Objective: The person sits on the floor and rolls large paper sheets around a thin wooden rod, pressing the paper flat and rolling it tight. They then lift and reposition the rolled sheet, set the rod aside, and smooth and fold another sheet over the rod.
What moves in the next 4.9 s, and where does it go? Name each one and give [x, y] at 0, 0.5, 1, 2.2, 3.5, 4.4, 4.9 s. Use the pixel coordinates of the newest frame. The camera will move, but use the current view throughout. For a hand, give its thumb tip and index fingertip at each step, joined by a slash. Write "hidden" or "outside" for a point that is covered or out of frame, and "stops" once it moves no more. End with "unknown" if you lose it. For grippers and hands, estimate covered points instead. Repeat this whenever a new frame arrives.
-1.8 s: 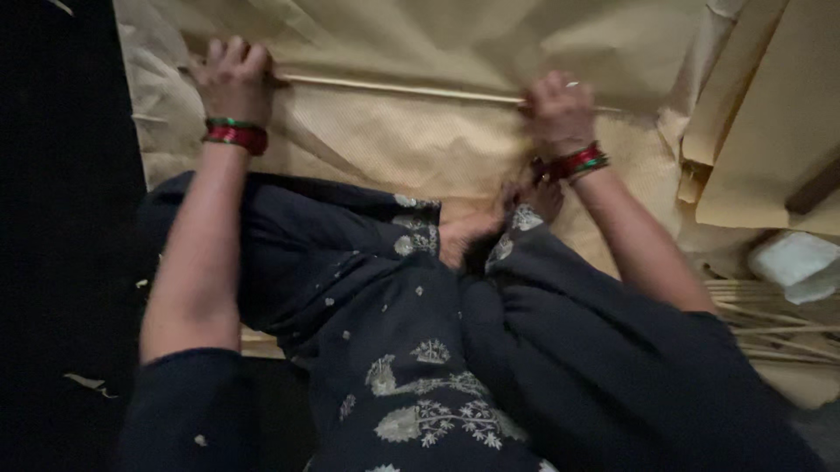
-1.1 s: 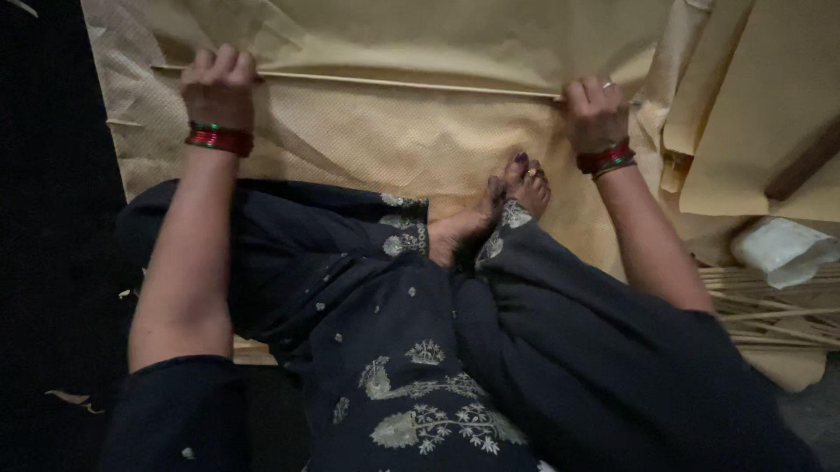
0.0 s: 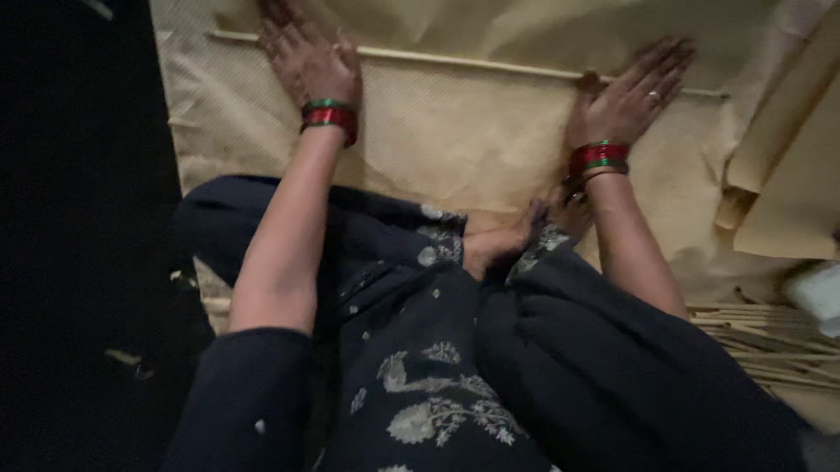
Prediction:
large tan paper sheet: [472, 31] [485, 16] [486, 28] [467, 43] [454, 45] outside [457, 39]
thin wooden rod: [466, 63] [468, 50] [472, 103] [459, 97] [446, 122] [458, 80] [444, 113]
left hand: [340, 35]/[283, 2] [447, 46]/[447, 35] [455, 101]/[454, 80] [454, 96]/[448, 81] [456, 126]/[447, 109] [463, 75]/[459, 52] [462, 92]/[462, 70]
right hand: [586, 66]/[671, 46] [581, 53]/[669, 32] [503, 74]/[561, 21] [515, 34]/[566, 1] [486, 92]/[536, 47] [505, 20]/outside [517, 75]/[575, 35]

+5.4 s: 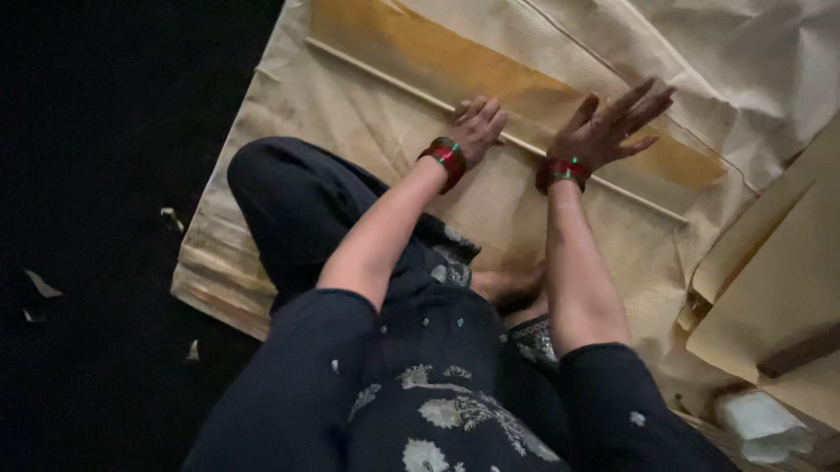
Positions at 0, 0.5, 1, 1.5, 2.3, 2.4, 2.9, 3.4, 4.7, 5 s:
large tan paper sheet: [516, 101] [496, 146] [486, 153] [486, 154] [490, 156] [492, 157] [489, 162] [473, 147] [507, 104] [525, 67]
thin wooden rod: [499, 135] [486, 182] [482, 181] [489, 186] [493, 190] [493, 190] [477, 187] [464, 169] [507, 106] [525, 70]
left hand: [508, 130]/[516, 108] [488, 175]/[494, 161] [392, 76]/[400, 74] [298, 23]/[287, 1] unknown
right hand: [591, 86]/[654, 72] [517, 153]/[565, 138] [511, 151]/[558, 135] [509, 155]/[555, 137] [515, 157]/[560, 140] [514, 158]/[559, 140] [512, 151]/[565, 137] [513, 119]/[564, 99] [545, 70]/[602, 53] outside

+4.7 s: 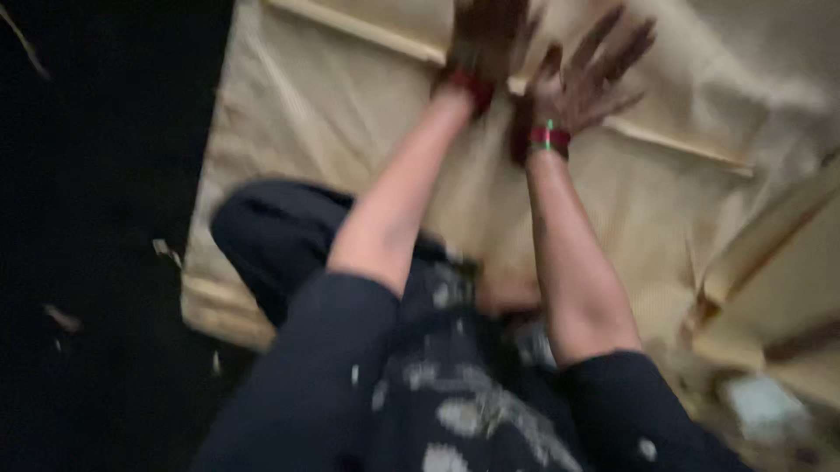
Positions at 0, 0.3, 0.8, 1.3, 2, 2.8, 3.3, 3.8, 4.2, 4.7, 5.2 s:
large tan paper sheet: [509, 81] [530, 36] [483, 119] [478, 65] [440, 55] [566, 160] [588, 103] [599, 19] [621, 17] [489, 136] [480, 124]
thin wooden rod: [509, 84] [529, 40] [483, 119] [478, 67] [440, 55] [566, 160] [588, 103] [599, 19] [621, 17] [489, 136] [478, 128]
right hand: [553, 40]/[621, 15] outside [583, 115]/[638, 101] [618, 40]/[689, 11] [641, 18]/outside [496, 91]/[544, 59] [519, 20]/outside outside outside [541, 113]/[599, 92] [526, 146]/[545, 127]

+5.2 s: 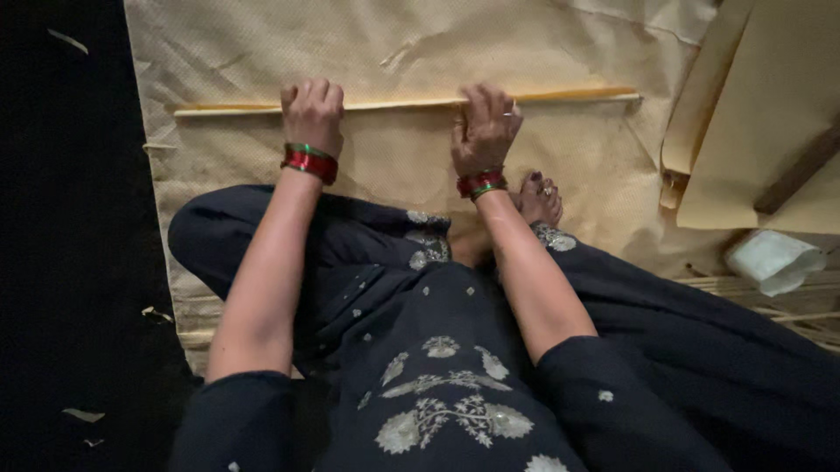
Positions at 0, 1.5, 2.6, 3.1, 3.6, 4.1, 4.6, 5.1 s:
large tan paper sheet: [407, 101] [371, 97] [375, 104] [413, 75] [426, 58] [435, 46] [438, 46] [444, 43]
thin wooden rod: [407, 105] [367, 104] [372, 113] [412, 86] [421, 67] [430, 56] [435, 55] [439, 54]
left hand: [335, 107]/[340, 106] [350, 113]/[350, 87] [357, 119]/[357, 93] [437, 99]/[424, 68] [464, 94]/[442, 66] [479, 87]/[458, 60] [487, 91]/[468, 67] [487, 90]/[470, 67]

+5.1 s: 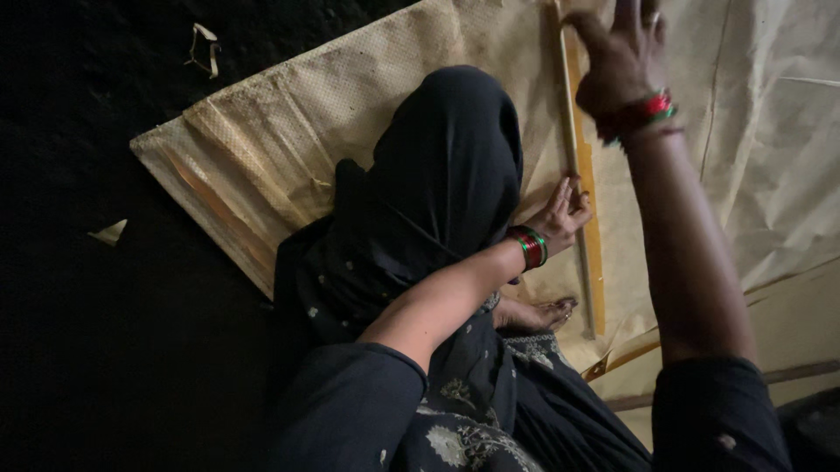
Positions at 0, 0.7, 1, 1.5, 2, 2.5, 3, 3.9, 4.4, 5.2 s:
large tan paper sheet: [587, 168] [583, 172] [582, 172] [580, 182] [575, 175] [572, 179] [557, 190] [505, 152] [504, 135] [540, 171]
thin wooden rod: [576, 168] [572, 171] [570, 171] [569, 180] [565, 175] [561, 181] [552, 194] [499, 154] [497, 137] [533, 174]
left hand: [572, 222]/[579, 197] [569, 220]/[578, 195] [567, 218]/[579, 192] [569, 221]/[588, 204] [568, 217]/[587, 195] [567, 213]/[585, 190] [547, 205]/[571, 190] [467, 134]/[496, 135] [476, 147]/[501, 146] [524, 188]/[549, 175]
right hand: [597, 72]/[566, 25] [610, 110]/[581, 77] [607, 117]/[575, 76] [600, 142]/[576, 102] [587, 177]/[581, 148] [590, 182]/[583, 154] [572, 188]/[565, 162] [536, 418]/[545, 433] [530, 403]/[541, 406] [591, 212]/[583, 181]

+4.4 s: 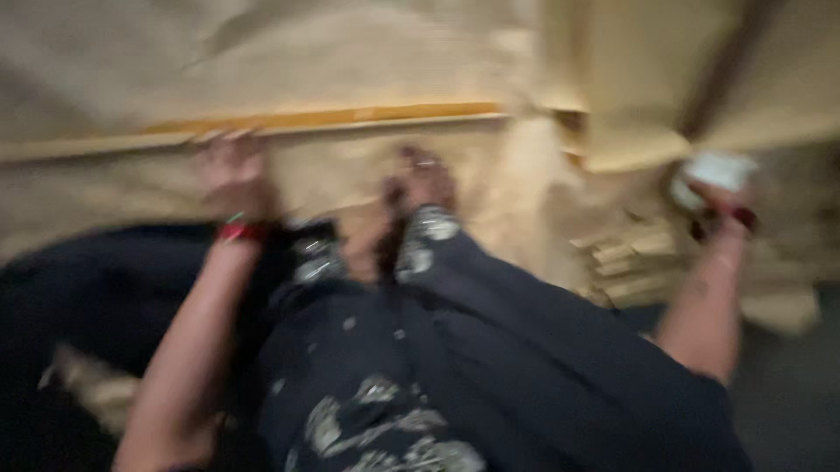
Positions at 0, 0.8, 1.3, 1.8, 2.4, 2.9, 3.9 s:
large tan paper sheet: [249, 127] [300, 93] [314, 88] [294, 87] [335, 88] [326, 93] [325, 103]
thin wooden rod: [249, 135] [302, 102] [317, 98] [298, 99] [339, 100] [328, 105] [326, 111]
left hand: [258, 160]/[262, 132] [316, 117]/[307, 82] [330, 124]/[322, 87] [332, 123]/[323, 87] [329, 125]/[316, 90] [321, 131]/[311, 93] [307, 138]/[300, 101]
right hand: [679, 174]/[707, 155] [311, 68]/[261, 76] [312, 73]/[274, 85] unknown

